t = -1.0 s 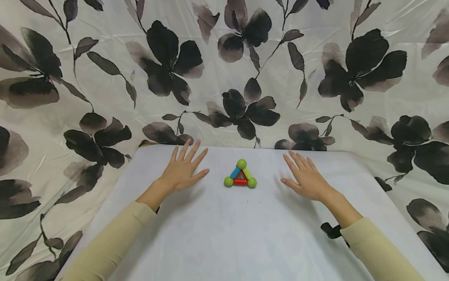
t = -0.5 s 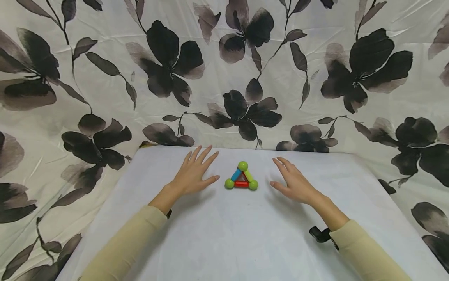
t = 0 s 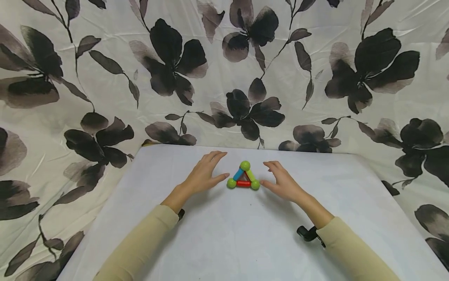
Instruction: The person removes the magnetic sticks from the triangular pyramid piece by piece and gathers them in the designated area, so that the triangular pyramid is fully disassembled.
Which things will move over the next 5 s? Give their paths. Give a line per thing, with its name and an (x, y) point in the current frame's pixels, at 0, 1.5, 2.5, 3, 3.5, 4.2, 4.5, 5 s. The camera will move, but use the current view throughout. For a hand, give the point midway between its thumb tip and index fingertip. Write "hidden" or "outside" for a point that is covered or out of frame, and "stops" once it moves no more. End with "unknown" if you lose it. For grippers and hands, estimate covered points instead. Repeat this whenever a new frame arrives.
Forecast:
green magnetic ball: (245, 165) (245, 164) (244, 163) (238, 161) (231, 162) (219, 171) (218, 174) (218, 178)
green magnetic ball: (232, 183) (232, 183) (232, 183) (232, 183) (232, 187) (235, 191) (236, 192) (238, 193)
blue magnetic stick: (239, 174) (239, 174) (239, 174) (235, 174) (232, 174) (227, 181) (227, 182) (227, 186)
yellow-green magnetic stick: (250, 175) (249, 173) (250, 173) (255, 174) (262, 176) (267, 178) (269, 180) (269, 182)
red magnetic stick: hidden hidden hidden hidden (236, 165) (228, 171) (227, 173) (228, 176)
left hand: (221, 163) (240, 165) (239, 164) (233, 160) (227, 161) (215, 171) (213, 174) (211, 179)
right hand: (255, 172) (241, 174) (242, 175) (246, 175) (253, 177) (258, 179) (260, 182) (261, 183)

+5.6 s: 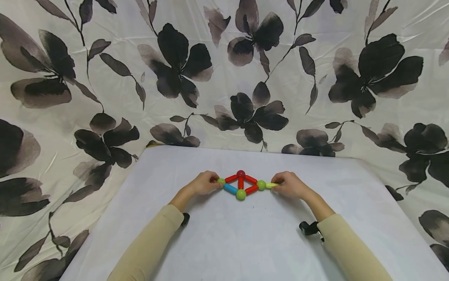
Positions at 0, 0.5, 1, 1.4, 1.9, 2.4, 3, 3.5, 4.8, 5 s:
green magnetic ball: (221, 182) (221, 182) (221, 182) (221, 181) (222, 182) (221, 185) (221, 185) (221, 185) (221, 175) (226, 168)
left hand: (215, 183) (215, 183) (215, 182) (215, 182) (215, 184) (215, 185) (215, 186) (215, 186) (215, 175) (219, 168)
right hand: (264, 187) (245, 174) (224, 176) (222, 180) (222, 180) (222, 179) (226, 178) (224, 191) (229, 194) (232, 193)

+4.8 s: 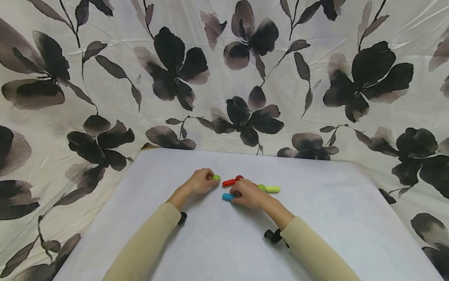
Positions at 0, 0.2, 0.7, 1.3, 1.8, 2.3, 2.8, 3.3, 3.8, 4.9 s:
green magnetic ball: (216, 179) (221, 171) (228, 164) (223, 161) stops
blue magnetic stick: (228, 197) (229, 197) (230, 197) (230, 198) (230, 198) (231, 198) (230, 196) (207, 189) (186, 183) hidden
left hand: (210, 179) (214, 171) (220, 165) (215, 167) (217, 191) (222, 196) (220, 196) (198, 190) (177, 185) (192, 183)
right hand: (224, 197) (227, 197) (234, 198) (234, 200) (234, 200) (234, 200) (234, 200) (234, 200) (234, 202) (239, 191)

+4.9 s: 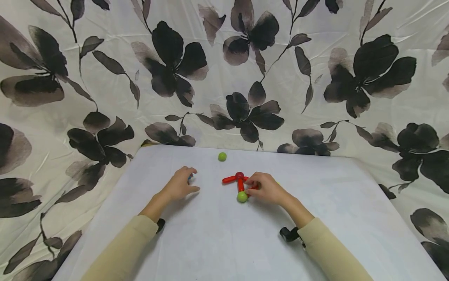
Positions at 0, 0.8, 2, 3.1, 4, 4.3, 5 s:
red magnetic stick: (229, 180) (229, 179) (223, 175) (178, 170) stops
left hand: (192, 179) (221, 181) (214, 178) (170, 173) (175, 173) (192, 181) (223, 194)
right hand: (239, 187) (233, 175) (232, 175) (232, 175) (241, 176) (245, 183) (242, 193)

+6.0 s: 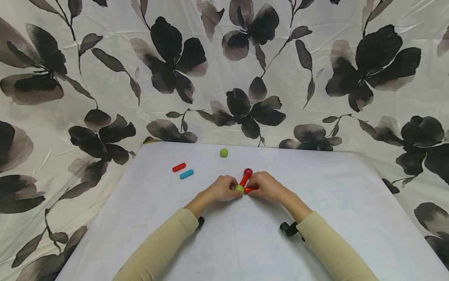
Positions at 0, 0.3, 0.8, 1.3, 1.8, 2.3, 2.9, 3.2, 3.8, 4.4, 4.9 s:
green magnetic ball: (239, 190) (237, 188) (237, 188) (237, 188) (237, 188) (239, 191) (230, 183) (231, 176) (238, 158) stops
left hand: (233, 191) (232, 189) (232, 189) (232, 189) (231, 189) (233, 192) (225, 184) (226, 176) (232, 158) (229, 170) (234, 184)
right hand: (241, 192) (243, 193) (239, 182) (235, 181) (234, 182) (235, 180) (242, 176) (247, 174) (247, 173) (245, 172) (243, 171)

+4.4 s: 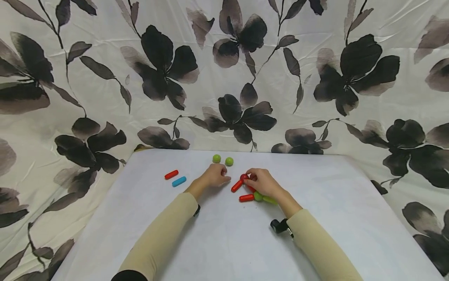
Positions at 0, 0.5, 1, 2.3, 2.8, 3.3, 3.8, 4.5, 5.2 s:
dark red magnetic ball: (244, 178) (243, 178) (243, 178) (243, 179) (243, 178) (242, 180) (242, 180) (239, 184) (236, 187)
red magnetic stick: (236, 186) (237, 185) (237, 185) (181, 194) (167, 193) stops
left hand: (223, 176) (228, 190) (227, 189) (174, 198) (159, 197) (159, 193) (189, 191) (227, 187) (229, 187)
right hand: (238, 178) (236, 176) (235, 177) (235, 177) (235, 177) (239, 180) (243, 186) (241, 190) (239, 193)

